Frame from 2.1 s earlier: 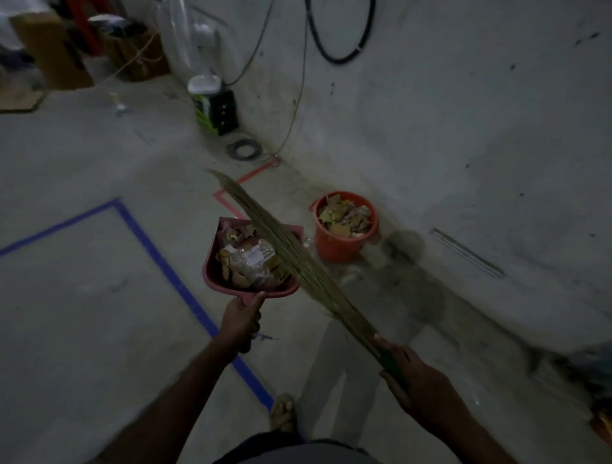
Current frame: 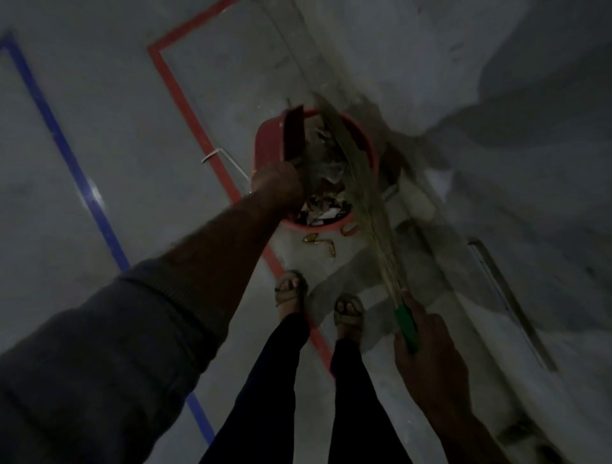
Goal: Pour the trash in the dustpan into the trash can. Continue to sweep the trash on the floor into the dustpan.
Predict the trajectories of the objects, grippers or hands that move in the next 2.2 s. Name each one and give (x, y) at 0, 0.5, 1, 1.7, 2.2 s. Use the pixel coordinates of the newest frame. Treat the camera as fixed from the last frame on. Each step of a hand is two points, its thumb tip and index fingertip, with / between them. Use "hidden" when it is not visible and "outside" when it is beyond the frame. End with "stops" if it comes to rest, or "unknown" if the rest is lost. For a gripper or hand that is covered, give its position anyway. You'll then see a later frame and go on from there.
red plastic dustpan: hidden hidden (239, 223) (255, 302) (275, 310)
grass broom with green handle: hidden (391, 242) (340, 227) (375, 330) (367, 325)

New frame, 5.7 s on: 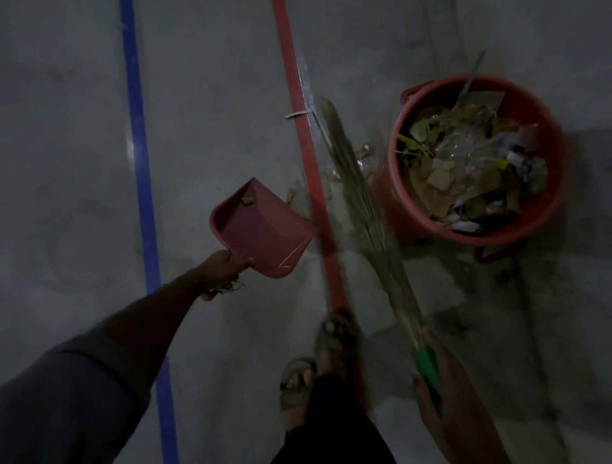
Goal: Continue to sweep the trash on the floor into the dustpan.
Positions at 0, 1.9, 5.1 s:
red plastic dustpan: (261, 230) (213, 222) (274, 56)
grass broom with green handle: (397, 287) (309, 299) (374, 181)
crumpled clear plastic wrapper: (361, 161) (293, 223) hidden
left hand: (253, 258)/(240, 271) (186, 231)/(173, 232) (253, 100)/(235, 116)
right hand: (416, 367)/(427, 330) (303, 361)/(317, 328) (328, 275)/(365, 247)

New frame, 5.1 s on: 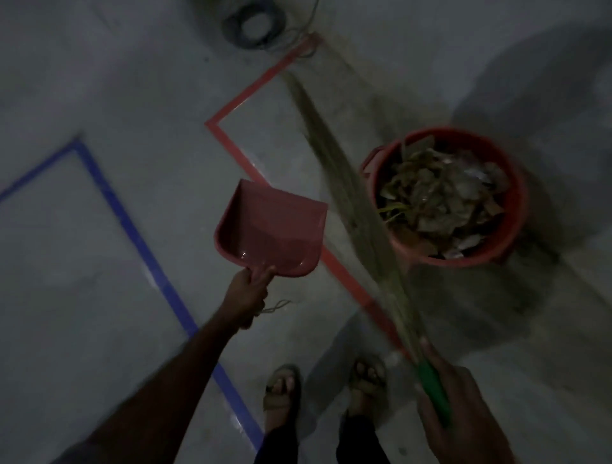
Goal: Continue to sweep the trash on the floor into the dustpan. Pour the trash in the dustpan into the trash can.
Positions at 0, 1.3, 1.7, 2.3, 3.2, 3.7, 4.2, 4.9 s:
red plastic dustpan: (272, 230) (250, 278) (254, 260) (240, 278) (528, 210) (577, 234) (527, 236) outside
grass broom with green handle: (394, 292) (331, 266) (316, 251) (338, 316) outside outside (608, 228) hidden
bent white strip: hidden (281, 234) (273, 239) (293, 263) (438, 181) (452, 188) (464, 195) (464, 195)
left hand: (274, 266)/(267, 283) (249, 302)/(245, 310) (254, 283)/(249, 292) (249, 308)/(242, 321) (570, 282)/(558, 291) (605, 314)/(596, 326) (551, 325)/(553, 351) outside
right hand: (408, 386)/(418, 345) (355, 300)/(348, 280) (347, 272)/(336, 256) (383, 393)/(361, 345) outside outside outside unknown

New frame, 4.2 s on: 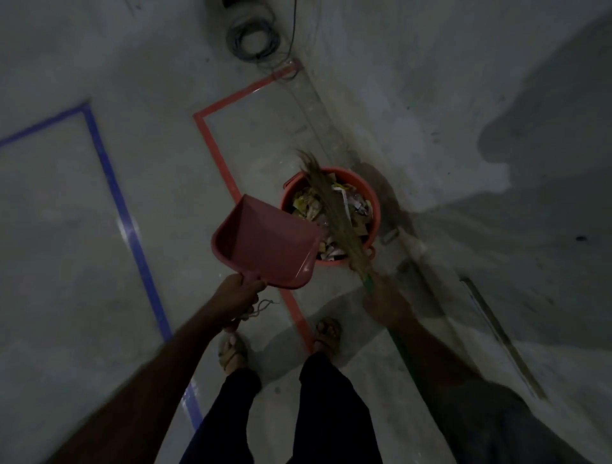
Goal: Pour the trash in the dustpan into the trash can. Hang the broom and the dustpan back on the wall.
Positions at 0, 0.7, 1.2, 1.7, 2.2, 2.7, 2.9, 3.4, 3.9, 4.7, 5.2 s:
red plastic dustpan: (268, 243) (220, 271) (144, 287) hidden hidden hidden hidden hidden hidden hidden hidden
grass broom with green handle: (356, 254) (359, 313) (346, 429) hidden hidden hidden hidden hidden hidden hidden hidden
left hand: (263, 282)/(258, 291) (203, 310)/(192, 319) (126, 277)/(117, 261) unknown
right hand: (365, 295)/(370, 272) (347, 352)/(340, 328) (360, 445)/(407, 311) unknown

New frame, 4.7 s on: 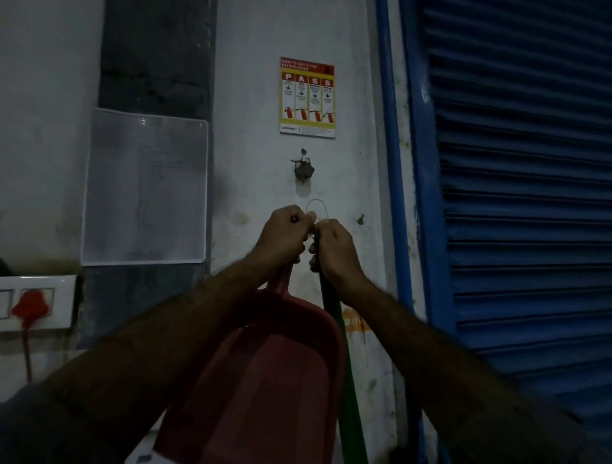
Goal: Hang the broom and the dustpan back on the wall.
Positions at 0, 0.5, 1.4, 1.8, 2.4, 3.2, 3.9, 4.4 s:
red plastic dustpan: (260, 378) (261, 330) (266, 291) (273, 300) (326, 302) (348, 317) (308, 327) (342, 318)
grass broom with green handle: (348, 392) (308, 249) (326, 213) (343, 249) stops
left hand: (312, 211)/(309, 229) (305, 192)/(303, 209) (302, 171)/(293, 184) (293, 181)/(292, 191) (296, 206)/(300, 212) (325, 142)/(330, 149) (316, 181)/(314, 170) (304, 180)/(299, 161)
right hand: (323, 221)/(309, 234) (317, 200)/(315, 200) (312, 174)/(318, 172) (289, 199)/(292, 210) (309, 209)/(321, 196) (311, 198)/(307, 218) (303, 211)/(307, 206) (312, 207)/(306, 201)

